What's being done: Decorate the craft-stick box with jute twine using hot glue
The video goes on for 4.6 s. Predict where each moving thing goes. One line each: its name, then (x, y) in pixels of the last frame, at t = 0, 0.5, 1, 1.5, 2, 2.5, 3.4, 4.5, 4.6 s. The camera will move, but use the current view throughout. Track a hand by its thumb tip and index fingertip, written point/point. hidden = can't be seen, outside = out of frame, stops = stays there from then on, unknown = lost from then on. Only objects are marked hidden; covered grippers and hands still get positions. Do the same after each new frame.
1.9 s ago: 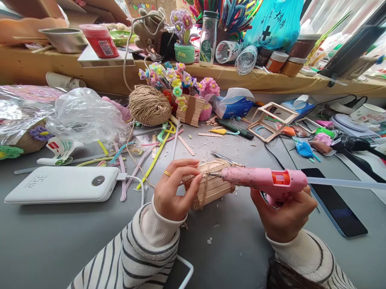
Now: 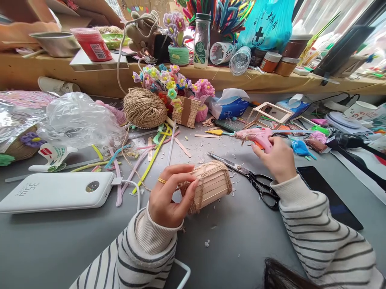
pink hot glue gun: (258, 137) (251, 147) stops
left hand: (192, 182)/(196, 181) (192, 186)/(197, 184) (194, 190)/(198, 188) stops
right hand: (252, 146)/(264, 142) (225, 168)/(225, 155) (210, 184)/(216, 155) (211, 184)/(214, 156) (211, 183)/(214, 157) (212, 183)/(214, 158) (209, 178)/(214, 159) (230, 164)/(225, 156) (239, 158)/(234, 154)

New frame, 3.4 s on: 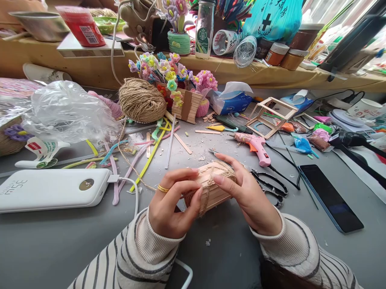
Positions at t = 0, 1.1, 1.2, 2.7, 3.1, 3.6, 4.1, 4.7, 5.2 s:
small silver scissors: hidden hidden hidden hidden (248, 172) (262, 162) (275, 146) (224, 219) (222, 216)
right hand: (212, 176)/(216, 156) (234, 162)/(228, 153) (244, 156)/(237, 151) (237, 182)/(238, 179) (247, 185)/(252, 189) (251, 172)/(248, 175) (274, 149)/(258, 164) (242, 239)/(226, 255) (240, 238)/(223, 250)

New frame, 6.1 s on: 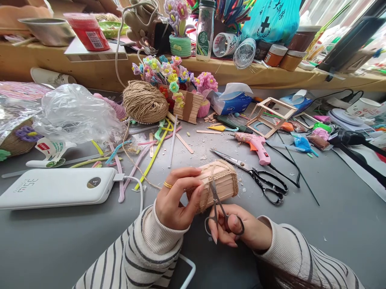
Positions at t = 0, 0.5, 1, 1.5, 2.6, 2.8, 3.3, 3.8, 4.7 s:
left hand: (197, 186)/(201, 185) (197, 186)/(201, 186) (199, 187)/(202, 187) (199, 188)/(210, 182) (204, 190)/(207, 187) (203, 188)/(208, 186) (202, 192)/(212, 191) (203, 194)/(211, 192) (202, 192)/(210, 187)
right hand: (233, 218)/(214, 239) (226, 219)/(215, 237) (225, 224)/(217, 239) (229, 226)/(217, 240) (222, 234)/(213, 237) (222, 233)/(213, 236) (221, 232)/(212, 234) (220, 231)/(213, 235) (230, 226)/(216, 235)

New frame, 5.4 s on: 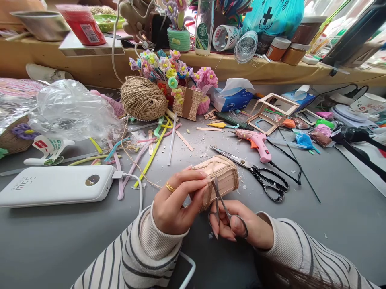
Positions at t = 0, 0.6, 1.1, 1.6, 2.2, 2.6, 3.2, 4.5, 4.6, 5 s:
right hand: (234, 220)/(219, 234) (221, 220)/(226, 232) (217, 219)/(227, 229) (226, 219)/(228, 233) (214, 228)/(214, 238) (223, 223)/(226, 234) (214, 224)/(226, 236) (218, 227)/(225, 237) (218, 226)/(224, 235) (221, 222)/(227, 237)

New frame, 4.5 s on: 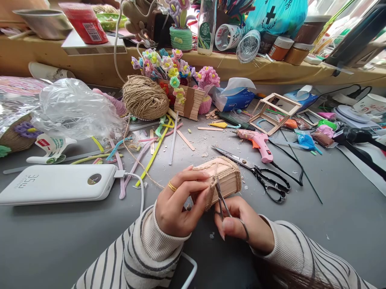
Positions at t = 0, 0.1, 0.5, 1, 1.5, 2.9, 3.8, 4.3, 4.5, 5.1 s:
small silver scissors: (223, 205) (223, 205) (223, 203) (222, 202) (221, 201) (222, 201) (261, 161) (251, 156) (253, 154) (255, 153)
left hand: (204, 189)/(210, 188) (207, 190)/(210, 188) (204, 188)/(208, 189) (203, 188)/(207, 190) (203, 188)/(207, 190) (203, 189)/(207, 191) (205, 198)/(213, 202) (207, 200)/(213, 202) (207, 199)/(214, 202) (205, 193)/(213, 195)
right hand: (220, 227)/(227, 237) (221, 226)/(226, 235) (224, 222)/(229, 238) (218, 223)/(229, 237) (217, 222)/(230, 236) (215, 221)/(231, 236) (242, 161)/(257, 169) (239, 163)/(257, 166) (240, 161)/(253, 165) (255, 154)/(255, 156)

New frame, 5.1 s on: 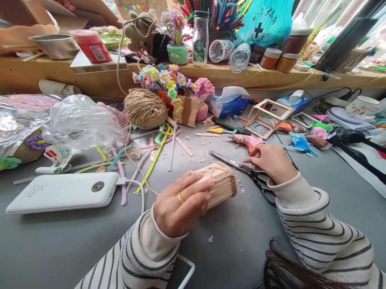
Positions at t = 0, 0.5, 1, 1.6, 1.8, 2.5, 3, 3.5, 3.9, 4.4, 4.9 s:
craft-stick box with twine trim: (216, 185) (211, 181) (212, 181) (212, 182) (212, 182) (212, 182) (212, 182) (211, 183) (213, 183) (201, 168) (200, 168)
small silver scissors: (250, 157) (238, 155) stops
left hand: (201, 197)/(209, 199) (197, 182)/(202, 183) (198, 183)/(203, 184) (197, 184)/(203, 184) (197, 184)/(203, 185) (198, 185)/(203, 185) (197, 185)/(204, 185) (199, 185)/(205, 186) (198, 188)/(204, 189) (185, 180)/(187, 180) (186, 181)/(188, 181)
right hand: (250, 157)/(251, 160) (235, 158)/(234, 163) (228, 171)/(232, 176) (236, 168)/(241, 182) (233, 166)/(231, 178) (253, 144)/(255, 152) (243, 145)/(241, 145) (232, 131)/(233, 127) (226, 162)/(225, 179) (220, 168)/(224, 183) (220, 166)/(221, 179)

